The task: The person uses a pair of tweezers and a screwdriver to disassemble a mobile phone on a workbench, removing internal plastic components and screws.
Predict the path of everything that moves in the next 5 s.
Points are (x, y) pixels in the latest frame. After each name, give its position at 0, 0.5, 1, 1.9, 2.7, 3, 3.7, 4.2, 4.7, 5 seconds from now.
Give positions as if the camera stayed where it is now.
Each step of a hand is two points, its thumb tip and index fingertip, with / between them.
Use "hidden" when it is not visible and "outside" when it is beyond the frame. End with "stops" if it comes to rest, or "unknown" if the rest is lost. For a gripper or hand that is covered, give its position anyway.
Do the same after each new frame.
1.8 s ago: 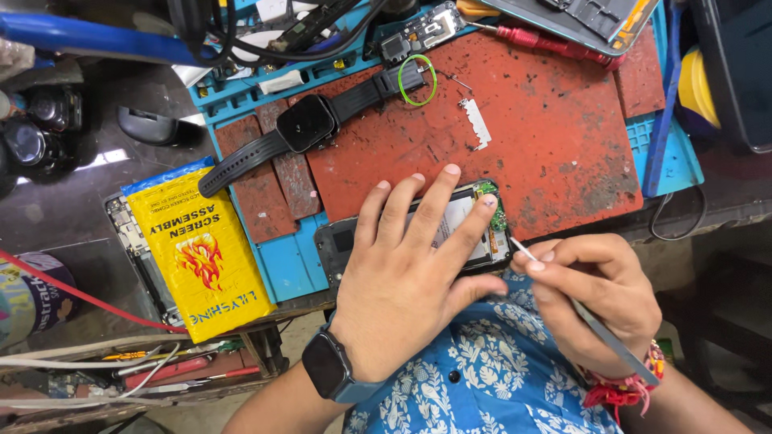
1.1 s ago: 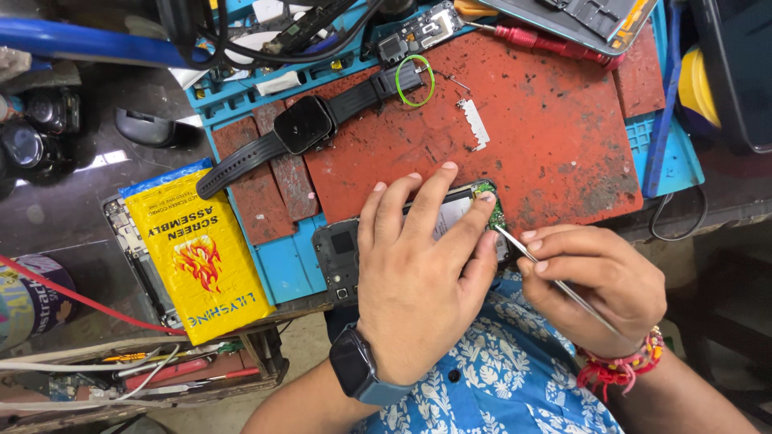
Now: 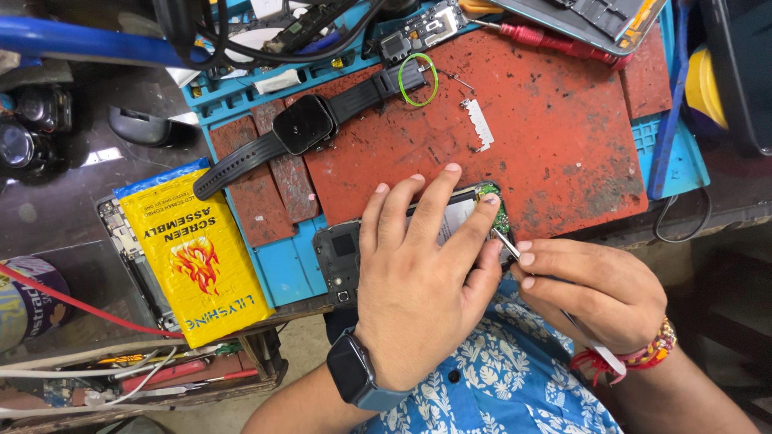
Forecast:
metal tweezers: (560, 306) (558, 305) (559, 306) (560, 304) (559, 303) (597, 307) (558, 268) (605, 285) (586, 282) (568, 262)
left hand: (493, 248)/(490, 203) (491, 253)/(489, 201) (491, 254)/(490, 201) (491, 253)/(489, 201) (490, 253)/(490, 201) (492, 252)/(491, 201) (491, 262)/(493, 201) (498, 262)/(492, 204) (495, 275)/(495, 231) (495, 271)/(493, 227)
right hand: (513, 277)/(532, 275) (515, 280)/(526, 277) (516, 282)/(528, 281) (514, 280)/(529, 276) (511, 280)/(527, 273) (545, 261)/(545, 264) (527, 256)/(497, 235) (554, 250)/(543, 247) (558, 241)/(540, 238) (541, 244)/(520, 227)

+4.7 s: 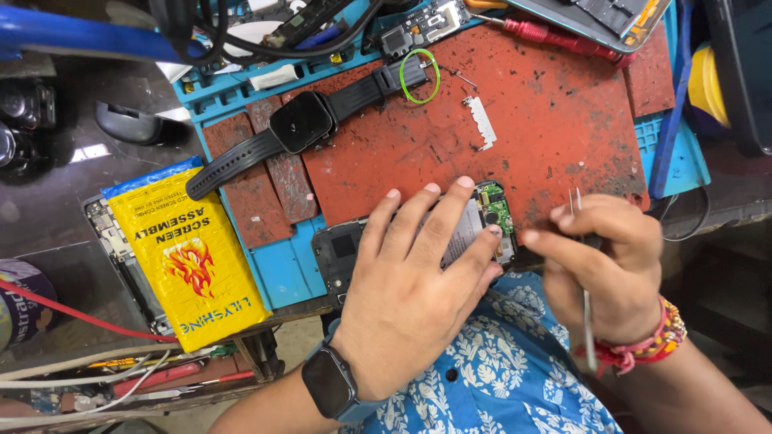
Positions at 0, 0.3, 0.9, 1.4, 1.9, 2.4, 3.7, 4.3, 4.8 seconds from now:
metal tweezers: (585, 283) (566, 261) (559, 251) (559, 252) (563, 261) (563, 260) (569, 262) (565, 258) (633, 240)
left hand: (494, 277)/(493, 231) (493, 273)/(491, 227) (493, 273)/(488, 225) (470, 276)/(486, 226) (469, 277)/(487, 227) (470, 276)/(488, 226) (490, 274)/(495, 204) (504, 277)/(494, 208) (504, 277)/(494, 211)
right hand: (556, 241)/(538, 238) (539, 244)/(518, 227) (531, 241)/(508, 224) (536, 239)/(512, 222) (530, 244)/(513, 223) (532, 245)/(510, 221) (533, 237)/(518, 219) (531, 215)/(493, 191) (573, 163)/(565, 141)

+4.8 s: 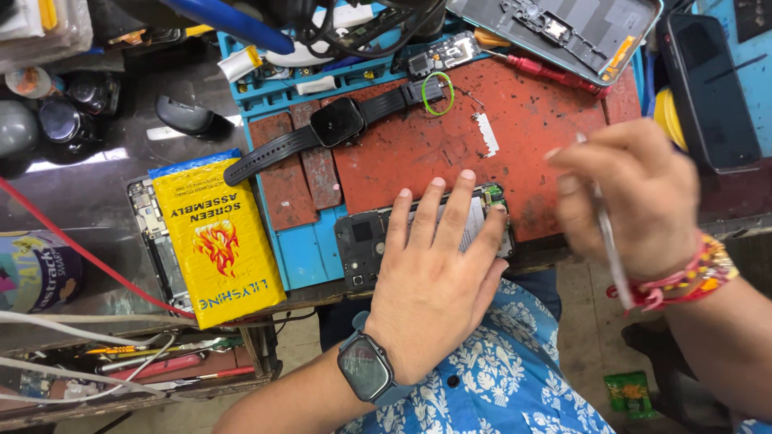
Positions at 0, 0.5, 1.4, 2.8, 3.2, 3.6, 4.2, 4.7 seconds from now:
metal tweezers: (604, 223) (558, 132) stops
small black plastic phone speaker cover: (555, 29) (555, 29) (469, 157) (464, 187) (439, 174) (441, 172) (451, 179) (456, 269)
left hand: (500, 268)/(495, 210) (484, 272)/(492, 211) (464, 219)/(402, 132) (458, 220)/(452, 202) (427, 195)/(428, 184) (426, 193)/(428, 183) (439, 199)/(440, 186) (470, 278)/(474, 255)
right hand: (557, 175)/(551, 156) (570, 73)/(581, 56) (502, 185)/(494, 148) (484, 169)/(498, 169) (497, 156)/(514, 156) (500, 157)/(505, 143) (486, 170)/(500, 157) (546, 226)/(540, 196)

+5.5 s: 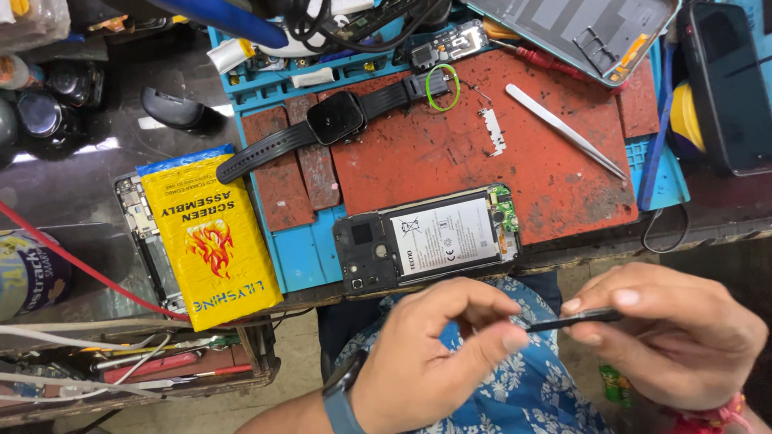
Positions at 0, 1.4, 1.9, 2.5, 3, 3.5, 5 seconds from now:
small black plastic phone speaker cover: (569, 319) (505, 223) (505, 222) (505, 223) (507, 220) (505, 221) (513, 225)
left hand: (512, 339)/(510, 326) (462, 248)/(478, 210) (472, 252)/(502, 207) (488, 242)/(502, 205) (489, 238)/(504, 204) (491, 236)/(501, 204) (476, 255)/(502, 201)
right hand: (579, 335)/(610, 293) (505, 276)/(510, 253) (505, 274)/(511, 246) (509, 270)/(513, 242) (511, 267)/(521, 245) (517, 269)/(515, 248) (500, 273)/(509, 266)

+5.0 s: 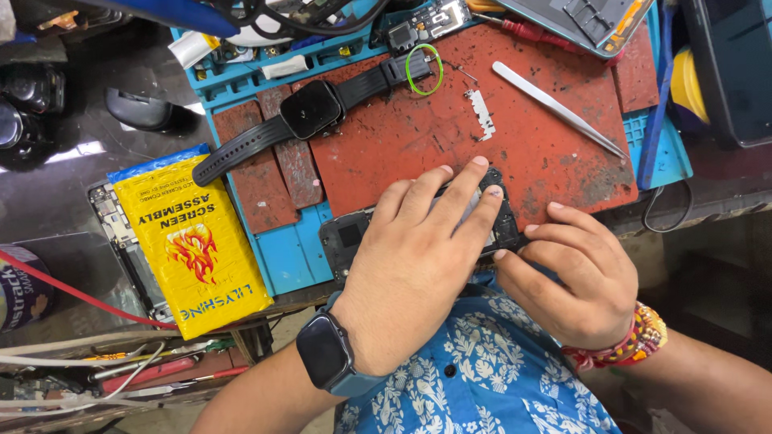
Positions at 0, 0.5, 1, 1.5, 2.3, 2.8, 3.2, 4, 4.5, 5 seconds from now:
opened black phone with exposed battery: (421, 231) (420, 233) (421, 235) (431, 250) (467, 332) (466, 338) (468, 342) (469, 345) stops
small black plastic phone speaker cover: (505, 215) (504, 214) (500, 208) (505, 205) (472, 271) (470, 285) (473, 292) (474, 297) stops
left hand: (467, 248)/(491, 190) (465, 247)/(488, 188) (469, 253)/(487, 184) (491, 266)/(493, 188) (480, 293)/(473, 258) (476, 310)/(467, 274) (478, 317)/(467, 279) (479, 319)/(469, 288) stops
right hand: (495, 264)/(503, 257) (493, 264)/(503, 254) (513, 267)/(513, 256) (516, 259)/(497, 263) (523, 301)/(508, 295) (517, 330)/(504, 304) (519, 333)/(510, 320) (529, 317)/(524, 314) (531, 320)/(526, 314) (524, 320)/(528, 313)

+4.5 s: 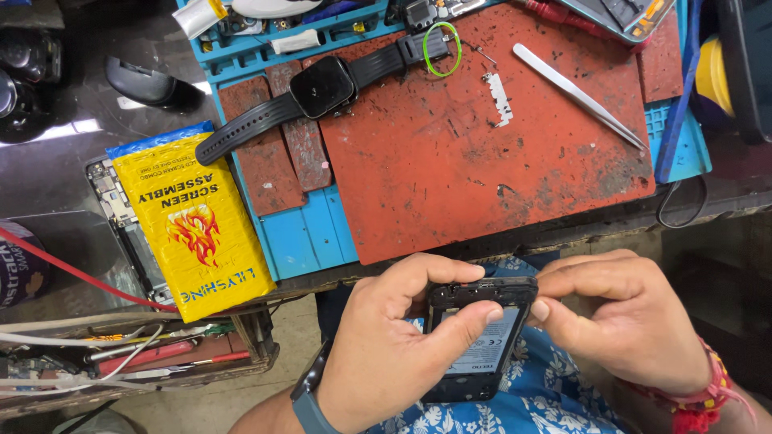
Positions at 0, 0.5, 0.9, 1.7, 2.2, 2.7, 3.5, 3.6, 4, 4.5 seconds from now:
opened black phone with exposed battery: (474, 339) (471, 340) (468, 339) (465, 336) (403, 264) (399, 201) (389, 216) stops
small black plastic phone speaker cover: (482, 292) (480, 291) (476, 289) (472, 280) (442, 199) (466, 181) (481, 199) stops
red screwdriver: (568, 19) (568, 19) (568, 19) (568, 19) (568, 19) (568, 19) (568, 19) (578, 4) (705, 30) (744, 46)
left hand: (490, 315)/(477, 279) (487, 315)/(473, 278) (483, 311)/(469, 275) (478, 303)/(461, 258) (449, 226)/(420, 163) (464, 200)/(475, 142) (481, 259)/(471, 209) (484, 272)/(472, 210) (454, 264)/(469, 212) (455, 264)/(472, 219)
right hand: (538, 314)/(533, 308) (530, 314)/(535, 306) (519, 327)/(513, 308) (516, 346)/(498, 303) (541, 343)/(523, 307) outside (647, 56)/(684, 45) (637, 50)/(669, 47) (764, 53)/outside (659, 58)/(684, 29)

